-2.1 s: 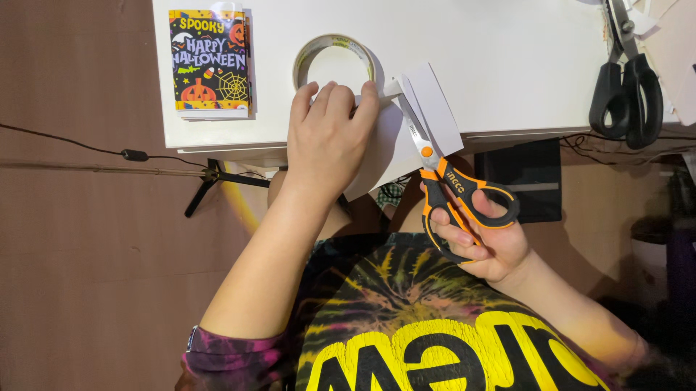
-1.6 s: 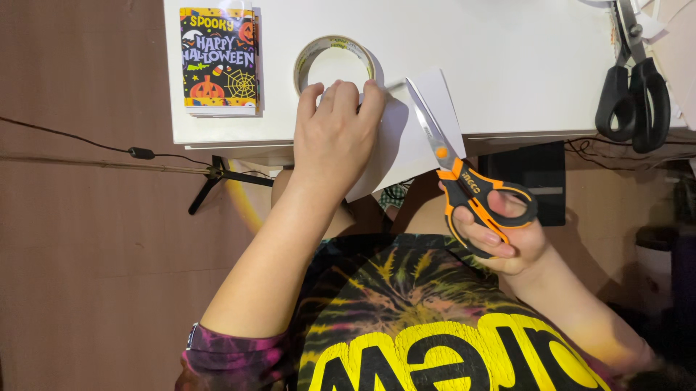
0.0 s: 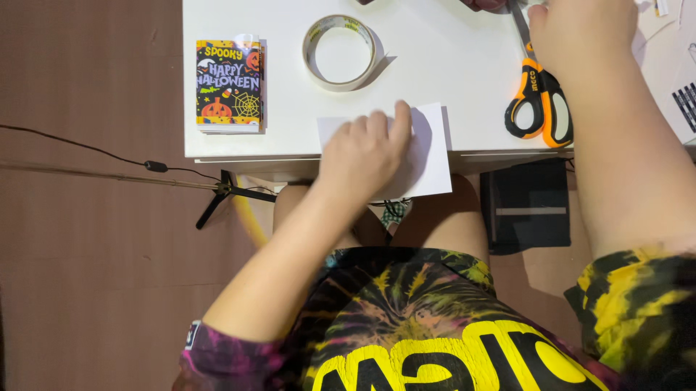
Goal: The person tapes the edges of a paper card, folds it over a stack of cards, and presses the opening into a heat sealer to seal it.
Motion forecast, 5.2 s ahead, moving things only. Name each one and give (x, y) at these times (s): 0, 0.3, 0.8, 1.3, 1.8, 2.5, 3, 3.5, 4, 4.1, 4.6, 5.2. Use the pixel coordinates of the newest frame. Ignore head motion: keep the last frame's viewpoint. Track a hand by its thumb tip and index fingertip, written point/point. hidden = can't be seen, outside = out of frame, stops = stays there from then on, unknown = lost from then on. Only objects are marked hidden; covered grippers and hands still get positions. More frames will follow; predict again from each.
roll of white tape: (340, 52) (340, 52) (340, 52) (340, 52) (340, 52) (340, 52) (340, 52) (340, 52) (322, 49) stops
narrow roll of white tape: hidden hidden hidden (572, 42) (523, 195) (586, 208) (555, 84) (486, 71) (492, 75) (491, 77) (461, 75) (456, 79)
folded Halloween paper card: (391, 152) (384, 157) (426, 124) (435, 129) (432, 113) (432, 113) (432, 113) (428, 146) (431, 148) (429, 147) (420, 155) (415, 153)
left hand: (408, 133)/(400, 110) (416, 169)/(430, 145) (400, 125)/(361, 78) (414, 101)/(414, 68) (486, 195)/(498, 179) (458, 231)/(459, 226) outside/(566, 382) (468, 327)/(503, 307) (337, 78)/(336, 75) (354, 103)/(357, 88) (370, 172)/(382, 151) (367, 171)/(377, 152)
right hand: (544, 9)/(555, 3) outside outside (592, 86)/(596, 72) (541, 199)/(530, 174) (494, 220)/(505, 211) (476, 95)/(499, 84) (430, 115)/(436, 104) (435, 120)/(442, 112) (433, 120)/(438, 114) (402, 121)/(410, 107) (396, 119)/(401, 109)

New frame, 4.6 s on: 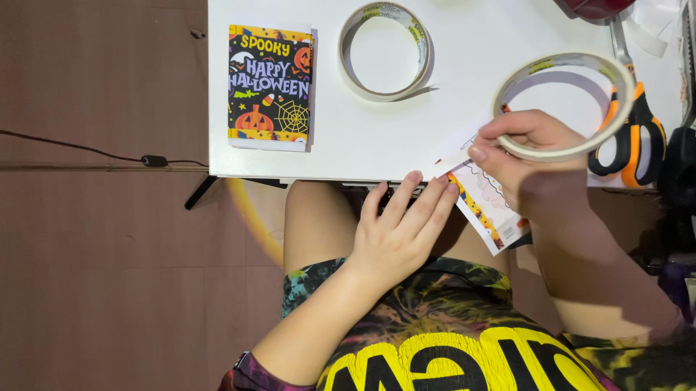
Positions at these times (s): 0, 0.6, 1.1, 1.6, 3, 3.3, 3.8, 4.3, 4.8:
narrow roll of white tape: (563, 106) (552, 107) (552, 108) (556, 103) (570, 95) (565, 87) (557, 94) (576, 96) (566, 64)
folded Halloween paper card: (492, 191) (484, 188) (485, 187) (490, 185) (490, 172) (500, 176) (487, 186) (506, 195) (505, 184)
left hand: (438, 211)/(452, 186) (433, 209)/(445, 186) (434, 208)/(447, 184) (443, 199)/(444, 187) (464, 208)/(453, 173) (522, 184)/(483, 108) (458, 225)/(436, 164) (465, 163)/(469, 145) (456, 163)/(480, 134)
right hand: (473, 148)/(486, 133) (465, 144)/(473, 133) (462, 144)/(470, 134) (471, 150)/(472, 129) (482, 123)/(491, 108) (487, 115)/(494, 101) (476, 124)/(487, 107) (494, 135)/(497, 116) (497, 112)/(504, 100)

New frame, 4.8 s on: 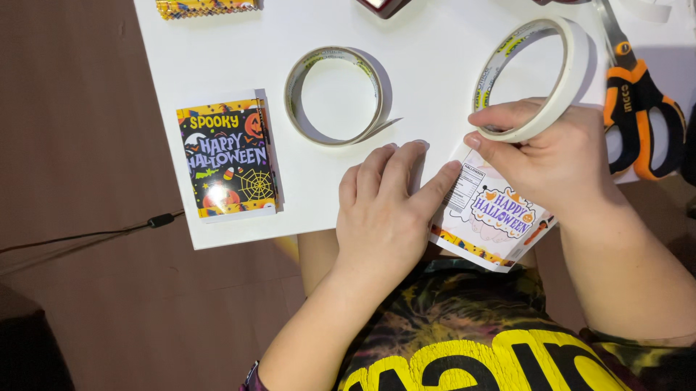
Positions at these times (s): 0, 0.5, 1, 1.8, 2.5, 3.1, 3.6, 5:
orange and black scissors: (629, 80) (629, 80) (629, 80) (627, 87) (579, 255) (522, 240) (516, 238) (581, 113)
narrow roll of white tape: (531, 79) (515, 74) (557, 116) (612, 52) stops
folded Halloween paper card: (493, 206) (498, 214) (487, 214) (461, 232) (458, 244) (463, 245) (458, 243) (460, 262)
left hand: (434, 195)/(453, 163) (442, 196)/(452, 163) (504, 169)/(492, 177) (456, 185)/(450, 191) (456, 191)/(453, 209) (465, 195)/(458, 207) (464, 194)/(453, 208) (432, 248)/(438, 230)
right hand: (471, 131)/(476, 118) (469, 129)/(474, 113) (511, 157)/(503, 140) (615, 142)/(640, 110) (603, 304)/(569, 234) (553, 281)/(514, 229) (544, 282)/(506, 231) (611, 163)/(609, 93)

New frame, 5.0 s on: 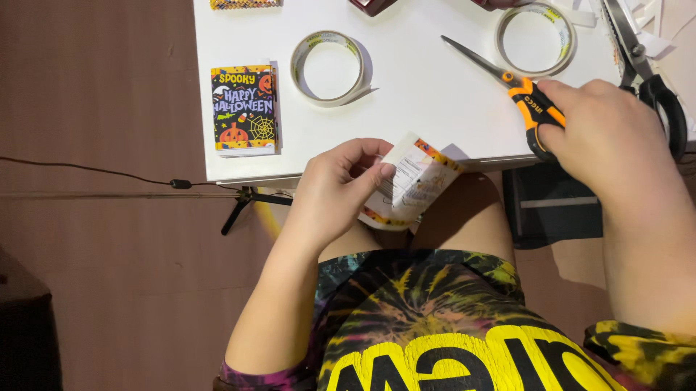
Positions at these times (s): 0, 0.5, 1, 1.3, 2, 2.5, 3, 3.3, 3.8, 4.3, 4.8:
folded Halloween paper card: (409, 181) (401, 158) (431, 177) (407, 148) (375, 155) (394, 155) (397, 138) (414, 136) (403, 124) (428, 123) (431, 106)
left hand: (387, 166)/(393, 156) (449, 225)/(449, 212) (375, 217)/(359, 200) (373, 210)/(369, 199) (389, 224)/(366, 200) (389, 215)/(370, 192) (359, 173)/(338, 144) (358, 154)/(355, 137) (381, 158)/(380, 135) (363, 112)/(374, 70) (367, 155)/(369, 133)
right hand: (547, 133)/(544, 80) (472, 230)/(453, 170) (490, 148)/(489, 119) (463, 183)/(477, 169) (399, 210)/(397, 210) (420, 191)/(418, 200) (638, 48)/(644, 25) (436, 146)/(429, 139) (436, 114)/(425, 111) (459, 169)/(457, 166) (438, 136)/(430, 125)

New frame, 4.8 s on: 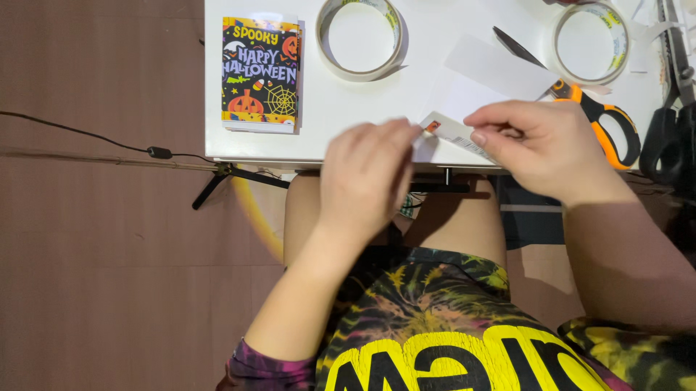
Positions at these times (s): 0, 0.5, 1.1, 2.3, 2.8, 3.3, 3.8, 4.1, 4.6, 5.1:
folded Halloween paper card: (484, 103) (470, 115) (465, 110) (479, 108) (467, 111) (464, 93) (466, 87) (466, 84) (461, 69) (465, 66)
left hand: (407, 150)/(414, 125) (452, 175)/(452, 133) (437, 165)/(449, 130) (417, 164)/(436, 123) (430, 192)/(441, 155) (424, 187)/(439, 153) (424, 184)/(437, 154) (422, 186)/(436, 155) (425, 190)/(436, 154) (428, 192)/(438, 155)
right hand: (477, 136)/(469, 124) (469, 119)/(455, 113) (469, 118)/(448, 113) (481, 178)/(481, 159) (475, 142)/(471, 135) (430, 124)/(435, 125) (430, 124)/(438, 127) (436, 116)/(443, 122) (433, 127)/(451, 130) (436, 131)/(439, 131)

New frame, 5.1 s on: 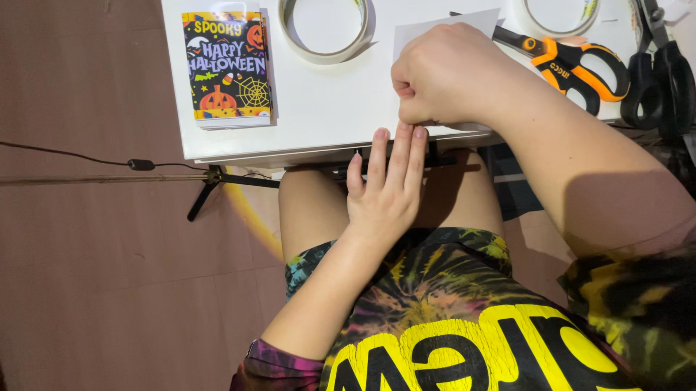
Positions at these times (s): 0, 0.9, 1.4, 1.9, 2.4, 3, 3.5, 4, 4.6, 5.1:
folded Halloween paper card: (435, 33) (457, 90) (439, 94) (439, 96) (432, 98) stops
left hand: (414, 166)/(419, 128) (405, 143)/(401, 117) (410, 108)/(394, 74) (430, 134)/(403, 66) (429, 126)/(402, 61) stops
right hand: (416, 104)/(419, 104) (617, 20)/(612, 10) (498, 108)/(497, 109) (485, 58)/(460, 47) (465, 63)/(434, 46) (471, 67)/(433, 53) (458, 70)/(432, 53) (452, 77)/(429, 53) (464, 71)/(435, 50) (457, 75)/(431, 50)

